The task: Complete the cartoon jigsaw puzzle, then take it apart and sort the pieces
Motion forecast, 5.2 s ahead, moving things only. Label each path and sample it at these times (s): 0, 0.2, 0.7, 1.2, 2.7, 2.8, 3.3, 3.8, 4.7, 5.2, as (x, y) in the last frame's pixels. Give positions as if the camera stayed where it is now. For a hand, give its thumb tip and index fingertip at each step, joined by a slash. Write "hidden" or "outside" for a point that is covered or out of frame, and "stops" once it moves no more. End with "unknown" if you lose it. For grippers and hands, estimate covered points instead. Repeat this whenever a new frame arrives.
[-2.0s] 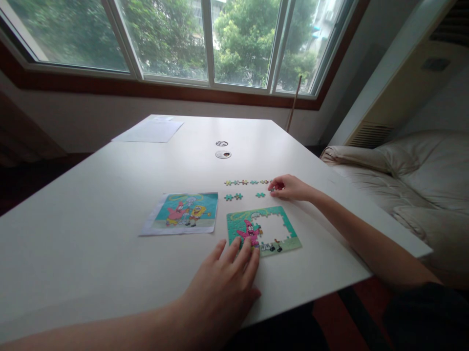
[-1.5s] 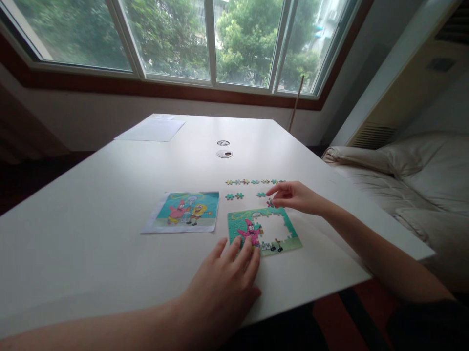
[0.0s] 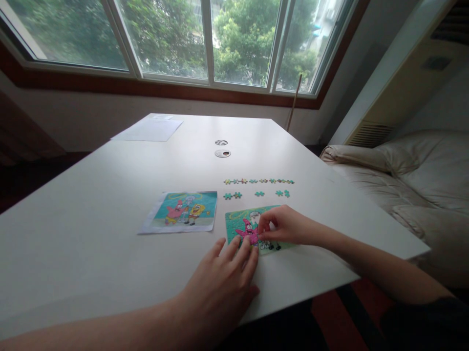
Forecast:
pale teal jigsaw piece: (235, 181) (235, 181) (235, 181) (235, 181) (253, 195) (252, 200) (252, 204) stops
light turquoise jigsaw piece: (254, 180) (254, 180) (254, 180) (254, 180) (254, 180) (254, 180) (254, 180) (253, 182) (257, 202) (256, 202)
left hand: (257, 286)/(261, 251) (256, 281)/(261, 252) (251, 250)/(251, 225) stops
right hand: (261, 239)/(262, 237) (269, 219)/(269, 218) (290, 221)/(280, 209) (280, 204)/(277, 201) (255, 194)/(255, 193) (255, 199)/(254, 198) (262, 185)/(261, 185) (256, 183)/(255, 181) (255, 196)/(253, 196) (260, 205)/(255, 200)

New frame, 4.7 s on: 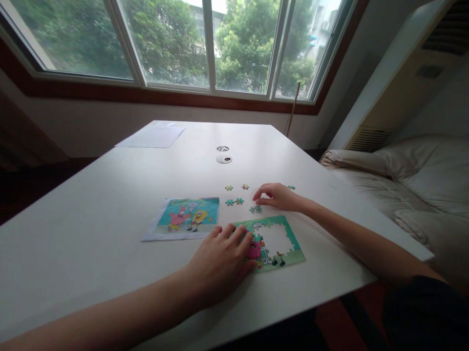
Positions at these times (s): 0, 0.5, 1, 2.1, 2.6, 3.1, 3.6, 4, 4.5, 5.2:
pale teal jigsaw piece: (253, 210) (252, 209) (252, 210) (253, 210) (253, 210) (253, 211) (253, 211) (253, 212) (260, 212) (256, 227)
light turquoise jigsaw piece: (259, 208) (258, 208) (258, 209) (259, 210) (259, 210) (259, 210) (259, 210) (258, 210) (264, 211) (261, 227)
left hand: (253, 260)/(254, 240) (248, 226)/(254, 214) (249, 226)/(255, 215) (251, 232)/(256, 217) (252, 233)/(257, 217) (245, 225)/(250, 213) (247, 221)/(250, 215) (246, 221)/(250, 215) (243, 233)/(249, 227) (243, 244)/(252, 238)
right hand: (257, 202)/(254, 202) (262, 210)/(257, 206) (262, 213)/(258, 208) (264, 212)/(261, 212) (264, 213)/(261, 215) (274, 207)/(270, 207) (263, 215)/(260, 208) (262, 214)/(258, 208) (262, 209)/(261, 205) (261, 228)/(260, 224)

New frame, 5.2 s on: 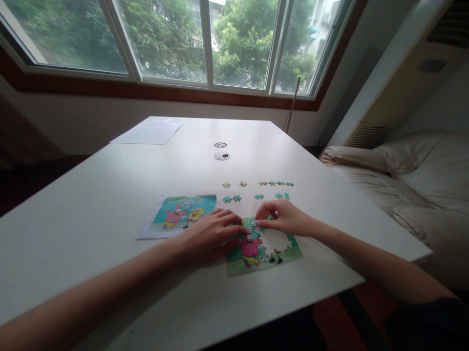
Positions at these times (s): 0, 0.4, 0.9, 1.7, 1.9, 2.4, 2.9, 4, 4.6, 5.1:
cartoon jigsaw puzzle board: (263, 242) (263, 242) (263, 242) (259, 236) (257, 232) stops
teal and orange jigsaw piece: (272, 183) (272, 183) (272, 183) (272, 183) (272, 183) (272, 183) (272, 183) (264, 203) (254, 226) (254, 228)
left hand: (240, 242)/(249, 235) (243, 247)/(252, 233) (248, 249)/(253, 234) (243, 242)/(248, 228) (240, 236)/(246, 224) (240, 237)/(249, 222) (242, 238)/(248, 222) (249, 252)/(255, 234) stops
right hand: (258, 226)/(257, 222) (259, 226)/(258, 223) (261, 224)/(261, 222) (271, 207)/(270, 206) (280, 223)/(271, 208) (280, 231)/(269, 210) (281, 200)/(276, 197) (267, 204)/(268, 201) (259, 226)/(260, 224) (258, 226)/(260, 225)

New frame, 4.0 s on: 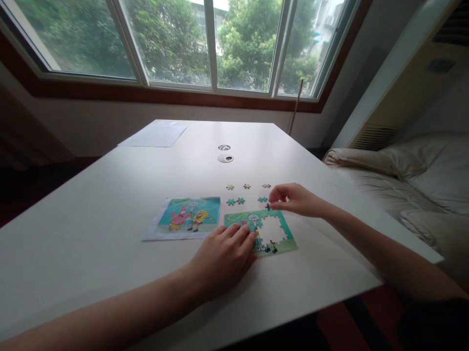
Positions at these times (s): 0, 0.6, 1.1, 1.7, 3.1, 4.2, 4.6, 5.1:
teal and orange jigsaw piece: (268, 206) (258, 229) (258, 231) (257, 229) (257, 229) (257, 229) hidden hidden
teal and yellow jigsaw piece: (284, 186) (284, 186) (284, 186) (284, 186) (282, 185) (280, 188) (282, 189) (275, 194)
left hand: (253, 255)/(259, 237) (255, 257)/(258, 238) (255, 257)/(259, 238) (261, 269)/(261, 245) stops
right hand: (271, 207)/(271, 204) (262, 229)/(263, 227) (262, 229)/(264, 228) (290, 255)/(273, 215) (284, 187)/(282, 185) (285, 187)/(280, 186) (286, 192)/(284, 190) (275, 198)/(273, 195)

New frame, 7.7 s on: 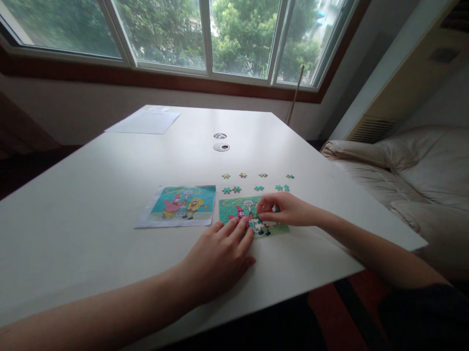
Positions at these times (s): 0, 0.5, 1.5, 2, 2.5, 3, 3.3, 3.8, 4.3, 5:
yellow and red jigsaw piece: (243, 175) (243, 175) (243, 175) (243, 175) (243, 175) (243, 175) (243, 175) (244, 176) (263, 219) (262, 223)
left hand: (250, 258)/(254, 233) (251, 257)/(255, 233) (256, 265)/(260, 236) (262, 287)/(266, 253) (262, 288)/(264, 252) (262, 285)/(266, 251) (256, 253)/(260, 227) (252, 246)/(256, 223) (256, 258)/(261, 231) (256, 259)/(260, 232)
right hand: (261, 219)/(259, 216) (262, 223)/(263, 221) (260, 223)/(262, 221) (288, 233)/(269, 198) (286, 237)/(268, 200) (271, 181)/(268, 177) (256, 175)/(254, 172) (246, 181)/(248, 177) (267, 221)/(265, 218) (264, 223)/(264, 222)

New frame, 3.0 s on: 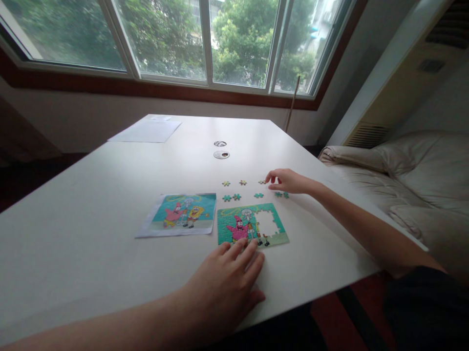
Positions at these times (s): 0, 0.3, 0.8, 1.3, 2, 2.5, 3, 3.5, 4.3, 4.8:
yellow and red jigsaw piece: (243, 182) (243, 182) (244, 183) (263, 227) (262, 231) stops
yellow and green jigsaw piece: (262, 182) (262, 182) (262, 182) (262, 182) (262, 182) (262, 181) (262, 183) (264, 211) (260, 222) (259, 223)
left hand: (263, 295)/(266, 259) (257, 262)/(260, 235) (253, 255)/(256, 231) (256, 266)/(261, 239) (257, 268)/(260, 239) (255, 267)/(260, 239) (256, 266)/(260, 238) (254, 254)/(258, 233) stops
right hand: (270, 188)/(267, 184) (256, 182)/(254, 179) (246, 188)/(247, 184) (267, 228)/(265, 226) (264, 231)/(264, 230) (264, 184)/(264, 180) (263, 188)/(260, 184) (265, 208)/(264, 209) (260, 220)/(258, 218) (259, 220)/(259, 218)

